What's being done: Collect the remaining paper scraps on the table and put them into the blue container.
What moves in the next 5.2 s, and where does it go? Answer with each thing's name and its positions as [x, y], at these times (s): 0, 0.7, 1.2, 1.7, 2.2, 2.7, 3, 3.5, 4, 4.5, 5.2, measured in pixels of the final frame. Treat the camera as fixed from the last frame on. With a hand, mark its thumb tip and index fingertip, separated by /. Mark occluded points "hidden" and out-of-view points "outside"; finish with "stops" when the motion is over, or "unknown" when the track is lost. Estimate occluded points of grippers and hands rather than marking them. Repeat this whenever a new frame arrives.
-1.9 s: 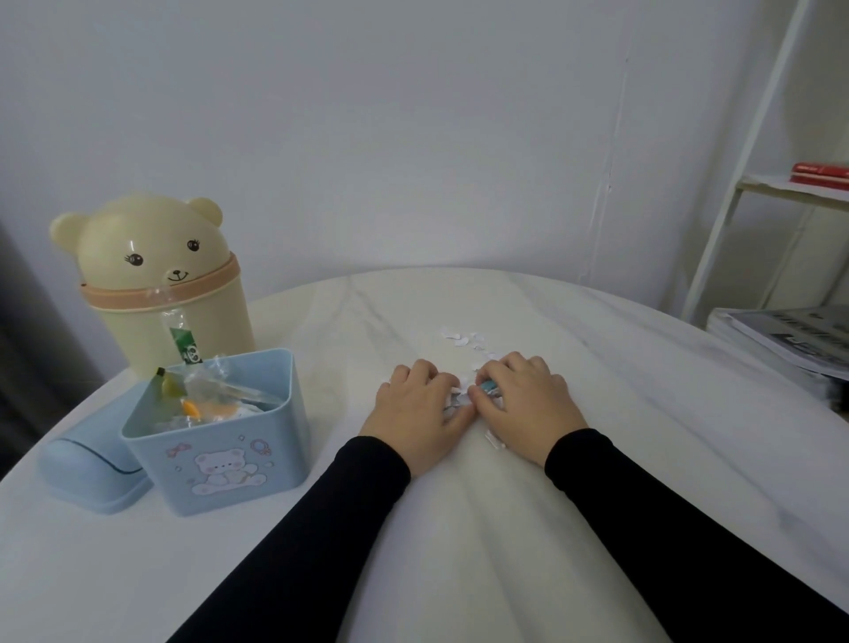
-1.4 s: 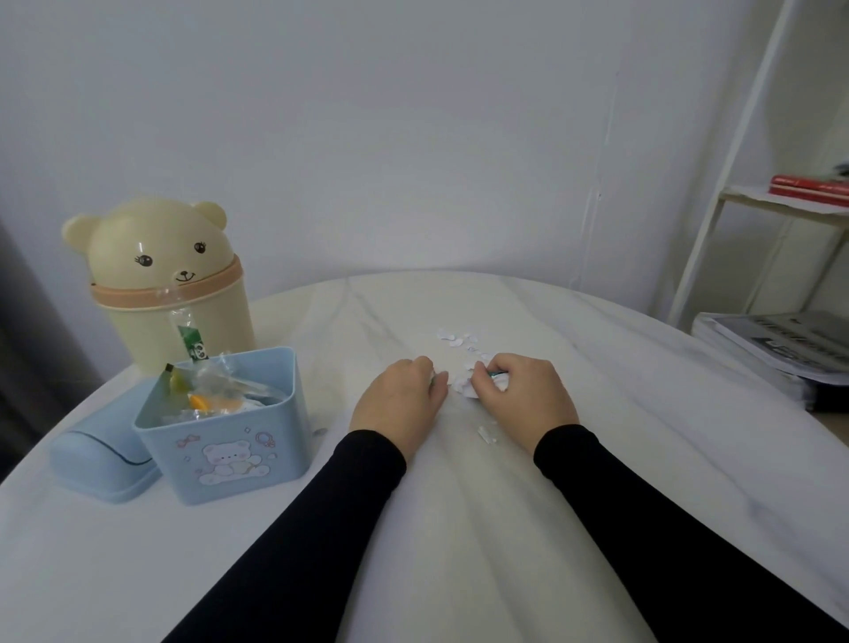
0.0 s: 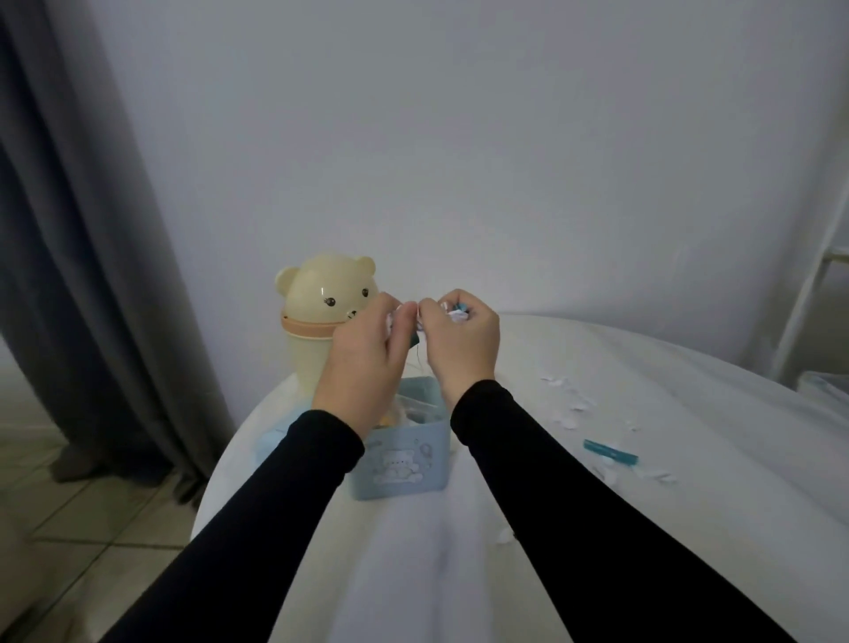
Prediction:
blue container with bear print: [402, 448] [402, 448] [402, 448] [402, 448] [402, 448] [411, 458] [417, 453] [398, 440] [397, 439] [393, 438] [389, 435]
paper scraps with large teal wrapper: [424, 320] [400, 359] [405, 376] [410, 397] [412, 399] [445, 382] [442, 378] [417, 398] [415, 392] [411, 387] [393, 391]
left hand: [409, 302]/[405, 332] [396, 334]/[391, 364] [398, 338]/[411, 340] [393, 366]/[405, 340] [405, 398]/[409, 402] [461, 383]/[465, 359] [458, 370]/[455, 367] [396, 392]/[399, 409] [405, 397]/[417, 397] [394, 395]/[399, 396] [581, 483]/[485, 423]
right hand: [425, 311]/[442, 324] [405, 330]/[411, 353] [399, 340]/[410, 367] [416, 357]/[396, 342] [414, 383]/[405, 372] [410, 460]/[449, 333] [404, 448]/[427, 358] [392, 448]/[421, 345] [397, 446]/[398, 369] [394, 445]/[398, 371] [555, 469]/[583, 410]

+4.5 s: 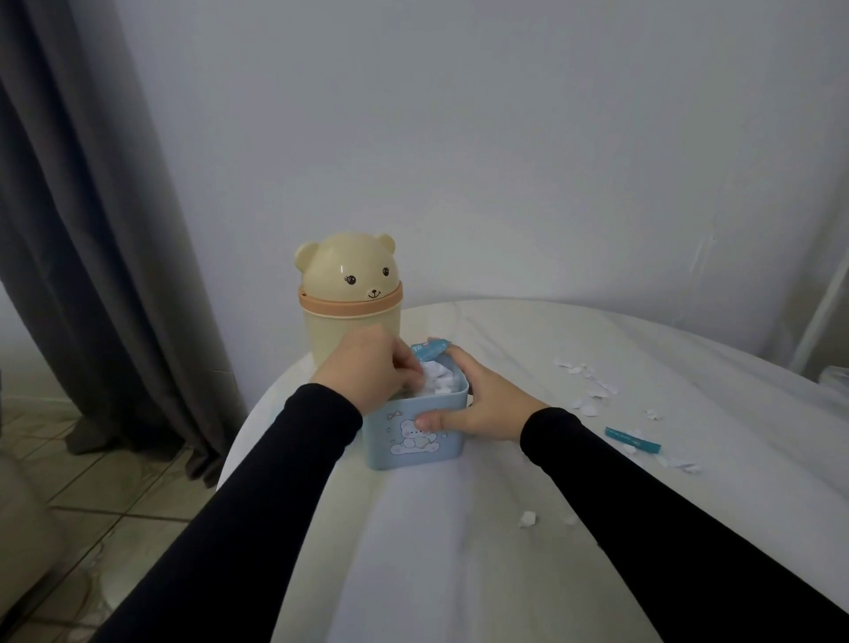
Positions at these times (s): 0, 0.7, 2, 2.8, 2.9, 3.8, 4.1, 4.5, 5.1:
paper scraps with small teal strip: [633, 440] [633, 440] [633, 440] [663, 425] [666, 436] [647, 444] [626, 439] [620, 444] [613, 436]
left hand: [417, 376]/[422, 378] [611, 471]/[508, 408] [558, 361]/[572, 351] [577, 424]/[592, 422] [576, 426]/[592, 424] [601, 452]/[574, 393] [596, 450]/[593, 423] [581, 436]/[584, 431] [573, 438]/[582, 433]
right hand: [416, 427]/[420, 353] [579, 456]/[609, 398] [606, 365]/[595, 347] [600, 421]/[581, 413] [603, 433]/[581, 422] [604, 452]/[603, 395] [601, 448]/[582, 427] [635, 444]/[591, 431] [629, 432]/[608, 424]

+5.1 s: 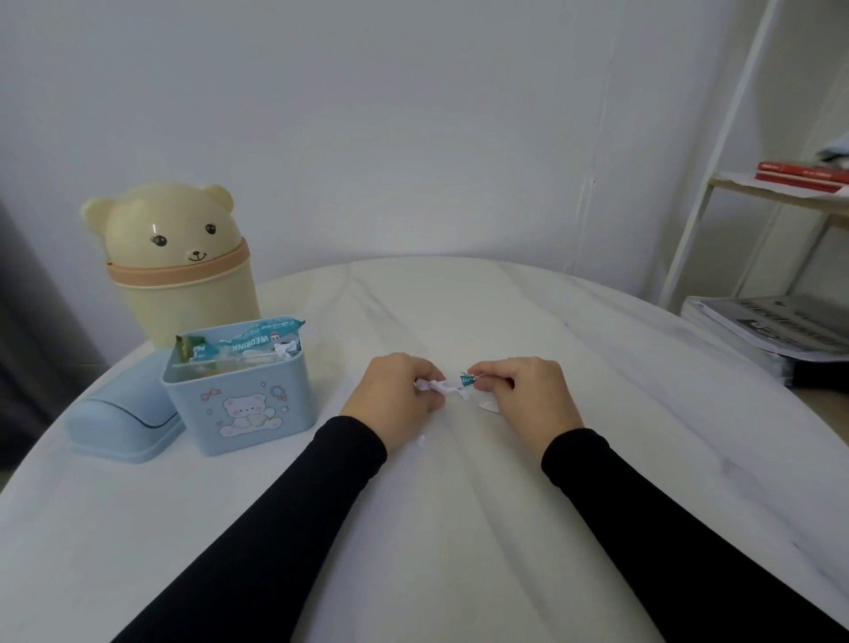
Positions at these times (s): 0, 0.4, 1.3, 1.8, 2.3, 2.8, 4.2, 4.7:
paper scraps with small teal strip: [454, 386] [445, 373] [239, 332] [262, 343] [241, 354] stops
small pinch of white paper scraps: hidden hidden hidden hidden hidden [407, 410] [406, 388] [412, 400]
small pinch of white paper scraps: hidden hidden hidden hidden [411, 434] [469, 395] [443, 391] [437, 394]
left hand: [433, 392]/[444, 386] [431, 373]/[443, 371] [222, 345]/[219, 318] [225, 332]/[248, 326] [406, 430]/[382, 388] [415, 409]/[400, 417] [402, 380]/[416, 369] [412, 388]/[416, 392]
right hand: [488, 379]/[469, 373] [468, 371]/[453, 361] [238, 320]/[231, 314] [273, 333]/[246, 327] [438, 379]/[430, 363] [501, 405]/[500, 404] [467, 382]/[460, 366] [457, 382]/[446, 388]

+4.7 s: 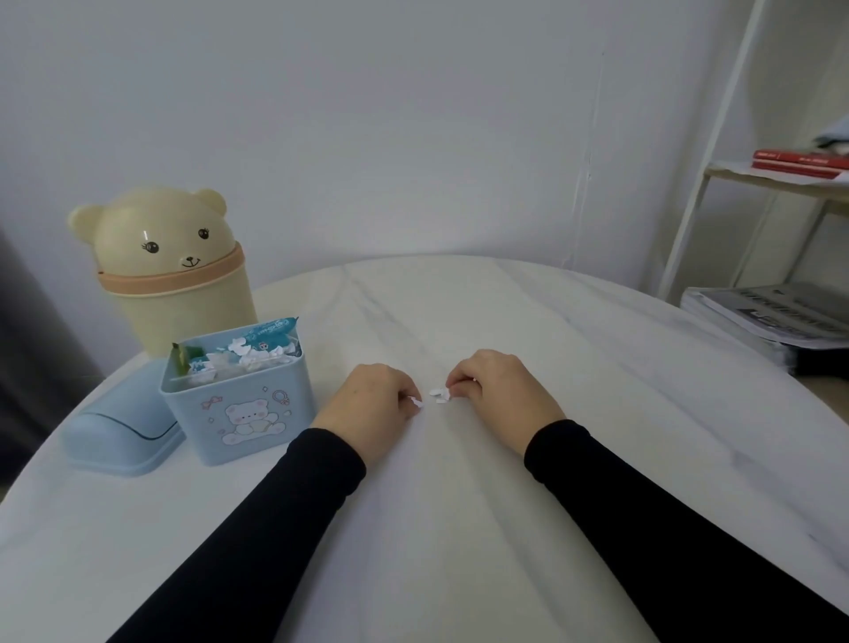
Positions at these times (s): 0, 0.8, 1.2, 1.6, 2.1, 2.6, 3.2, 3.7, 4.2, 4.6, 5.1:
small pinch of white paper scraps: [415, 402] [405, 389] [407, 390] [422, 411] [438, 387] [427, 381] [441, 390] [299, 306] [211, 331] hidden hidden
small pinch of white paper scraps: [440, 395] [436, 392] [430, 400] hidden hidden hidden hidden [323, 314] [248, 315] hidden hidden
left hand: [414, 390]/[418, 393] [407, 383]/[411, 389] [410, 382]/[416, 390] [418, 403]/[428, 398] [435, 383]/[442, 380] [427, 376]/[433, 390] [436, 386]/[440, 388] [304, 303]/[311, 302] [228, 335]/[210, 329] [229, 351]/[213, 341] [200, 321]/[213, 314]
right hand: [460, 382]/[449, 388] [451, 384]/[430, 377] [448, 391]/[430, 399] [479, 383]/[459, 386] [483, 379]/[463, 378] [492, 382]/[462, 380] [485, 383]/[460, 384] [330, 314]/[309, 325] [255, 309]/[238, 309] [225, 337]/[246, 321] [293, 326]/[289, 332]

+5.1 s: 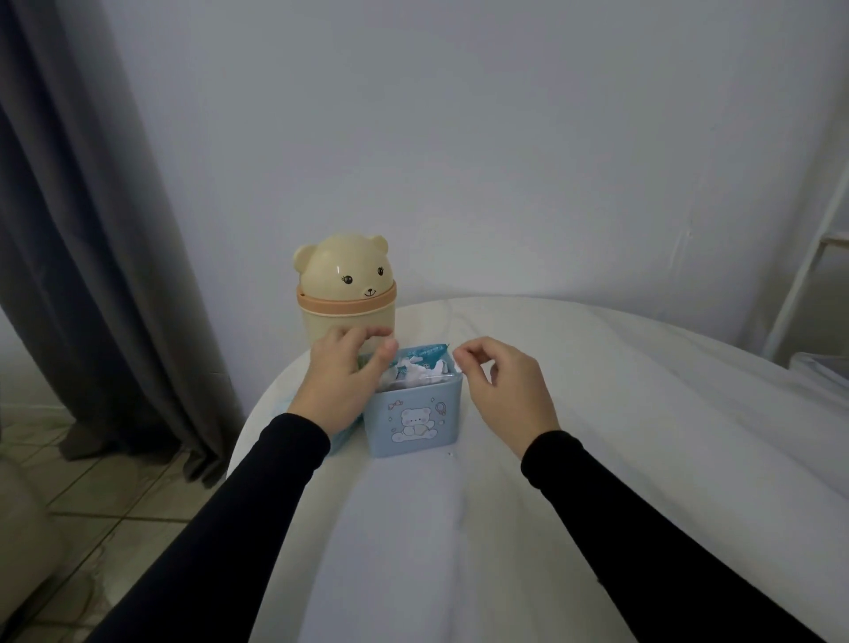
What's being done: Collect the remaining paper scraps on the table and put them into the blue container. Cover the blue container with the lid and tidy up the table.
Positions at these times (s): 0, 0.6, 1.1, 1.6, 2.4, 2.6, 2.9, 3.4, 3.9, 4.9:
blue container with bear print: [413, 408] [412, 409] [420, 401] [432, 402] [425, 395] [425, 395] [423, 394] [420, 392] [422, 396] [444, 390]
blue domed swing lid: [287, 408] [287, 408] [287, 408] [287, 408] [287, 408] [287, 408] [287, 408] [287, 408] [330, 405] [405, 343]
left hand: [392, 340]/[396, 336] [420, 377]/[385, 323] [439, 399]/[395, 357] [443, 417]/[403, 355] [441, 406]/[402, 355] [443, 405]/[397, 353] [444, 404]/[396, 353] [425, 433]/[384, 337] [367, 433]/[307, 371] [425, 372]/[370, 314]
right hand: [459, 351]/[454, 356] [445, 335]/[437, 332] [441, 454]/[445, 444] [474, 416]/[468, 423] [476, 366]/[465, 371] [449, 322]/[437, 322] [430, 325]/[412, 324] [394, 423]/[461, 321] [393, 420]/[468, 334] [395, 412]/[481, 342]

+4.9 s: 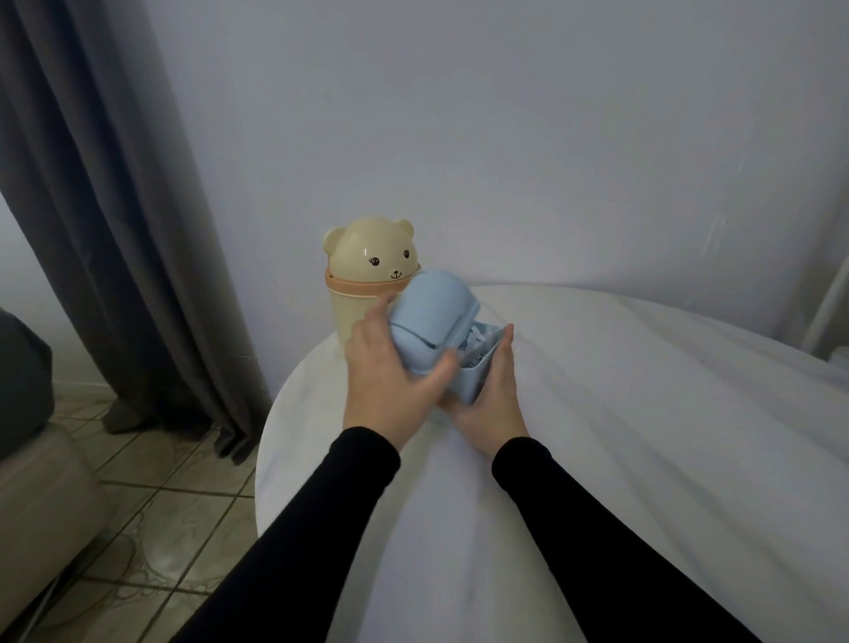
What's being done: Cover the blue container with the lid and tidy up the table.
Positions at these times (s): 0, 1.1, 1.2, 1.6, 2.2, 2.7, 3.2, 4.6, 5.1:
blue container with bear print: [467, 371] [478, 374] [478, 373] [456, 374] [469, 349] [471, 349] [475, 352] stops
blue domed swing lid: [432, 318] [471, 329] [471, 329] [459, 323] [471, 303] [474, 304] [480, 301] stops
left hand: [450, 350]/[398, 293] [486, 354]/[455, 295] [485, 355]/[451, 292] [399, 326]/[377, 308] [415, 318]/[325, 295] [403, 343]/[391, 333] [416, 361]/[414, 374] [467, 302]/[463, 308] [454, 440]/[453, 428]
right hand: [419, 390]/[505, 325] [429, 392]/[500, 322] [430, 393]/[500, 321] [430, 389]/[507, 309] [439, 362]/[518, 295] [444, 363]/[519, 299] [440, 369]/[506, 311] [445, 373]/[507, 310] [446, 372]/[508, 312]

